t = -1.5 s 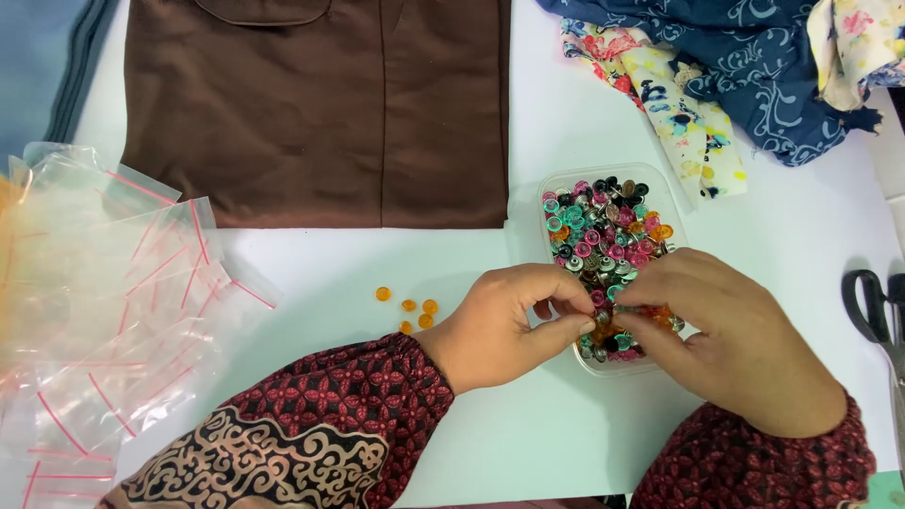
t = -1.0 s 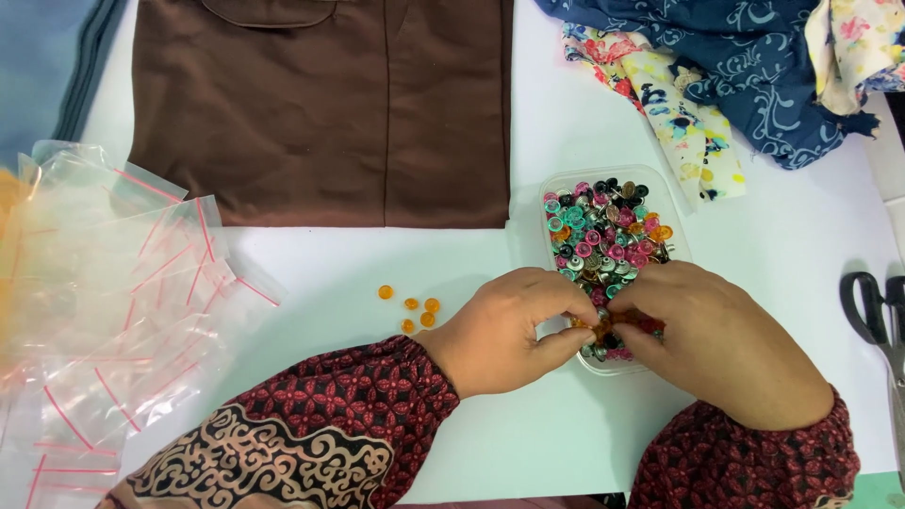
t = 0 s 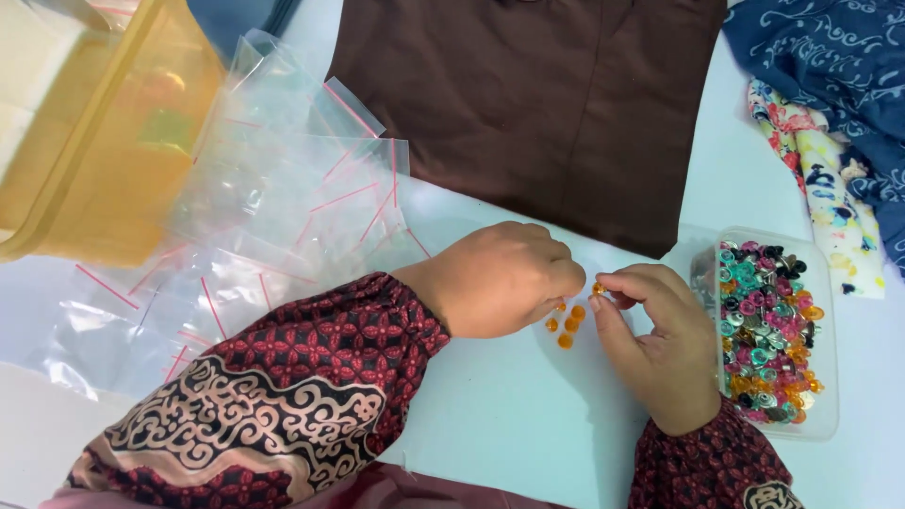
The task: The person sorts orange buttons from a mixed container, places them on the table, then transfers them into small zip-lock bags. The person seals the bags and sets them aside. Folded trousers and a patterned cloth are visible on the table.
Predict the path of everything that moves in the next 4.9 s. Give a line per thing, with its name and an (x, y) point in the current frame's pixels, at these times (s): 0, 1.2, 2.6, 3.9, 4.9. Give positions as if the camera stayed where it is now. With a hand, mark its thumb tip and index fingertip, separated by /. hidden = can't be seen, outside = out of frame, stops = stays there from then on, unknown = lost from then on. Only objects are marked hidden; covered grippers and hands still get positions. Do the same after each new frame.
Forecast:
orange button: (598, 288) (580, 306) hidden hidden hidden
left hand: (550, 287)/(550, 295) (549, 316)/(559, 295) (728, 349)/(733, 326) (754, 322)/(756, 318) (741, 318)/(780, 308)
right hand: (600, 296)/(600, 281) (585, 312)/(576, 296) (786, 306)/(772, 286) (768, 327)/(779, 301) (787, 320)/(783, 304)

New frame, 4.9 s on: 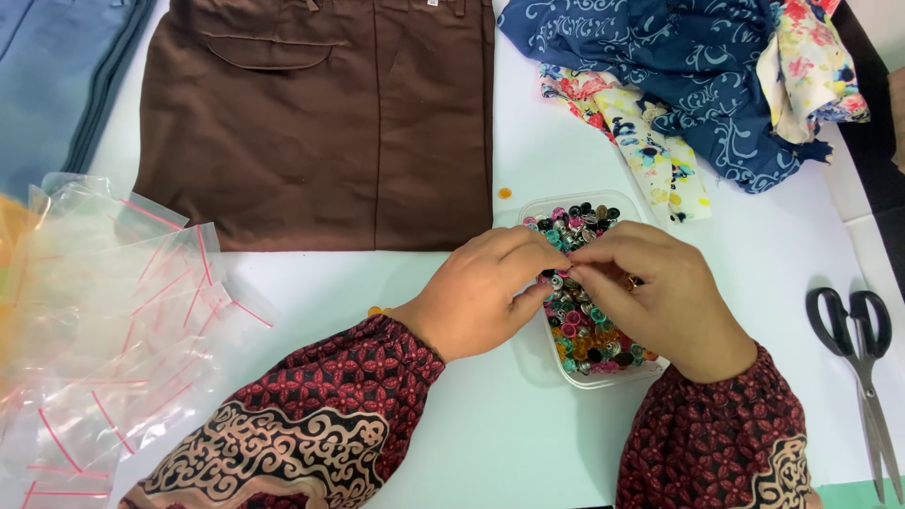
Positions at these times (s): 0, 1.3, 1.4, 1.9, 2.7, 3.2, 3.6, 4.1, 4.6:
orange button: hidden (553, 293) (554, 294) (542, 291) (380, 315) hidden hidden hidden hidden
orange button: hidden hidden hidden (590, 274) (426, 368) (431, 353) stops
left hand: (546, 283)/(566, 264) (553, 300)/(560, 285) (553, 300)/(558, 287) (546, 298)/(551, 286) (368, 310)/(368, 320) (352, 348)/(385, 360) (370, 342)/(382, 345) (376, 342)/(385, 354) (371, 344)/(385, 357)
right hand: (577, 272)/(570, 259) (585, 301)/(562, 291) (584, 301)/(569, 291) (594, 289)/(586, 270) (429, 371)/(424, 360) (433, 360)/(426, 342) (442, 363)/(429, 340) (451, 342)/(430, 315) (452, 346)/(426, 325)

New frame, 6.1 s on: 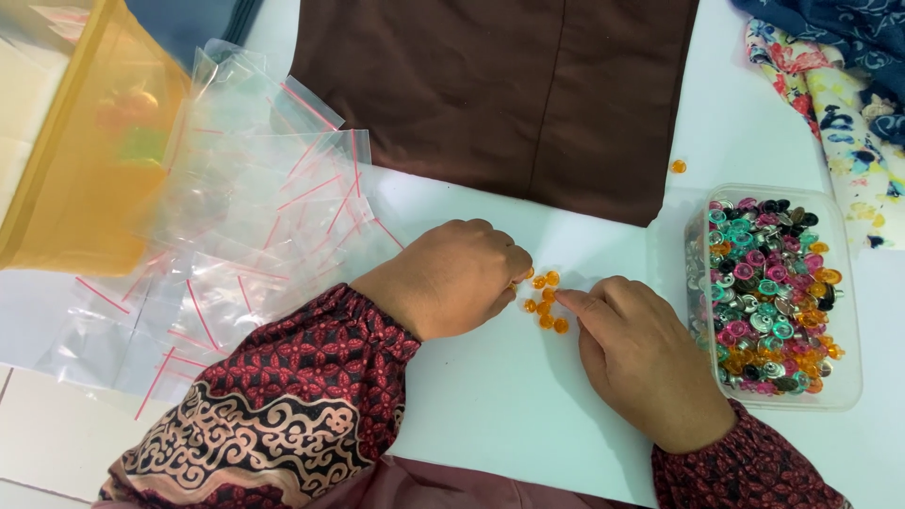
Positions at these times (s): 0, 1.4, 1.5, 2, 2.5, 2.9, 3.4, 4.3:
small clear zip-lock bag with red strip: hidden hidden hidden (314, 276) (314, 276) (278, 273) (275, 347) (527, 203)
left hand: (500, 280)/(488, 294) (491, 263)/(506, 252) (489, 293)/(494, 280) (405, 467)/(404, 426) (294, 468)/(274, 411) (298, 453)/(275, 377) (284, 474)/(269, 433) (506, 175)/(527, 169)
right hand: (587, 322)/(560, 290) (605, 290)/(575, 280) (612, 289)/(582, 277) (429, 393)/(416, 398) (275, 313)/(266, 285) (243, 279)/(238, 266) (264, 311)/(263, 322) (595, 209)/(572, 205)

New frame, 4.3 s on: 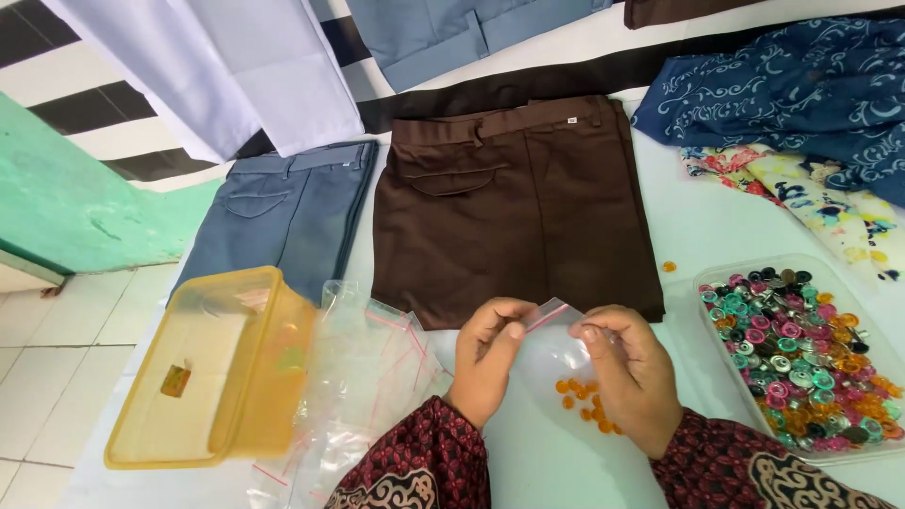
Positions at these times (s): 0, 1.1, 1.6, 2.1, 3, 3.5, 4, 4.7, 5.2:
small clear zip-lock bag with red strip: (550, 336) (553, 327) (556, 309) (536, 318) (523, 317) (517, 317) (517, 318) (534, 325) (550, 311)
left hand: (521, 325)/(535, 316) (527, 320)/(510, 303) (546, 333)/(546, 337) (547, 331)/(542, 340) (560, 335)/(552, 338) (561, 346)/(547, 345) (562, 342)/(551, 349) (563, 357)/(552, 365) (534, 320)/(523, 298)
right hand: (593, 330)/(578, 331) (583, 334)/(575, 330) (575, 341)/(568, 343) (561, 353)/(560, 335) (561, 358)/(553, 341) (561, 355)/(550, 343) (562, 354)/(549, 343) (573, 348)/(562, 338) (591, 333)/(584, 330)

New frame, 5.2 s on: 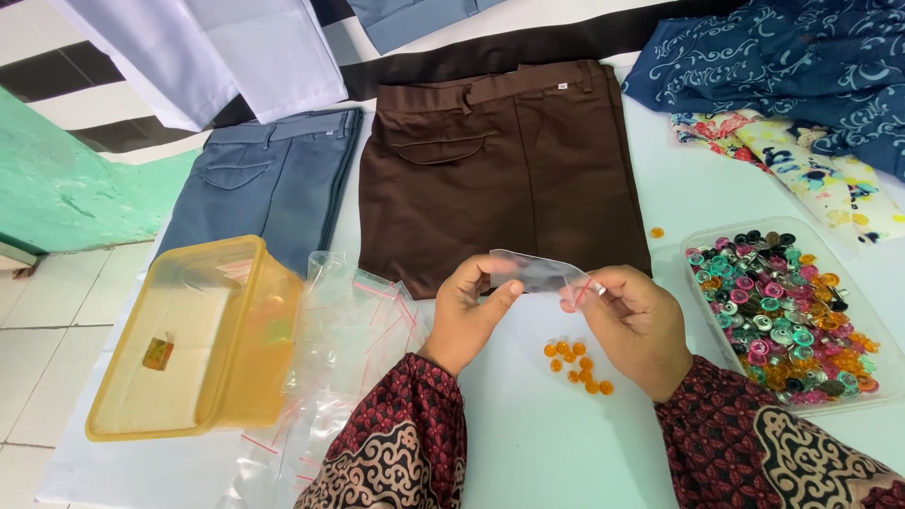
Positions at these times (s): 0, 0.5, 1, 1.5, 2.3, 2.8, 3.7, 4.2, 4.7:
small clear zip-lock bag with red strip: (542, 276) (546, 265) (549, 299) (531, 296) (517, 287) (526, 294) (541, 315) (474, 264) (490, 278)
orange button: hidden hidden hidden hidden hidden (559, 350) (561, 308) (490, 301) hidden
left hand: (526, 283)/(515, 262) (499, 268)/(476, 238) (560, 324)/(569, 279) (555, 319)/(534, 269) (543, 305)/(520, 263) (548, 312)/(528, 268) (567, 344)/(557, 286) (496, 272)/(477, 234) (506, 289)/(494, 246)
right hand: (583, 295)/(576, 292) (583, 290)/(576, 289) (569, 315)/(564, 313) (577, 292)/(561, 281) (571, 344)/(579, 353) (565, 352)/(571, 359) (569, 310)/(562, 304) (572, 309)/(559, 304) (546, 375)/(546, 373)

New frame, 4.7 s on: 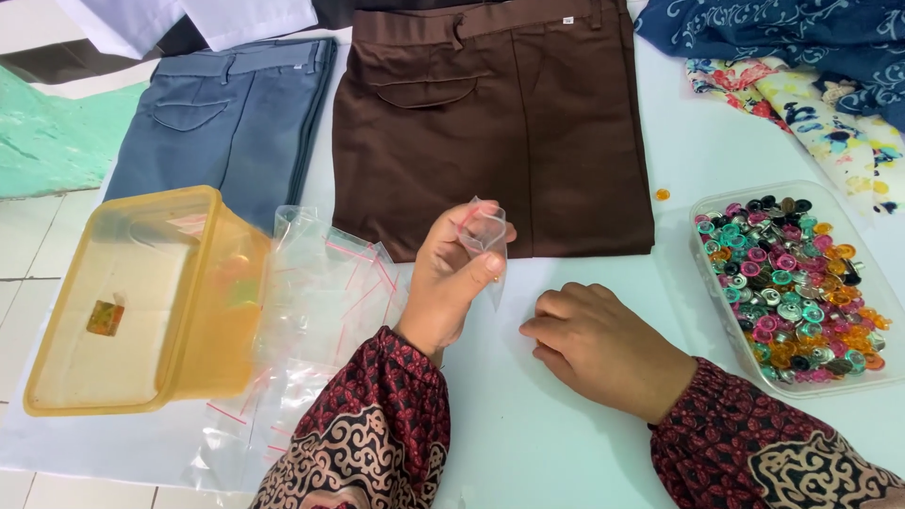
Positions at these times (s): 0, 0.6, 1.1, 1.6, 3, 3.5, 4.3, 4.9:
small clear zip-lock bag with red strip: (484, 243) (493, 245) (512, 258) (542, 290) (500, 250) (547, 295) (487, 234) (489, 236)
left hand: (502, 257)/(489, 207) (519, 270)/(496, 211) (544, 290)/(519, 225) (566, 317)/(562, 255) (527, 276)/(510, 218) (574, 337)/(571, 268) (510, 253)/(490, 202) (511, 253)/(493, 204)
right hand: (539, 348)/(538, 345) (541, 339)/(542, 348) (569, 301)/(545, 299) (571, 290)/(565, 286) (583, 323)/(591, 335) (587, 305)/(585, 297) (586, 294)/(580, 273) (562, 350)/(581, 355)

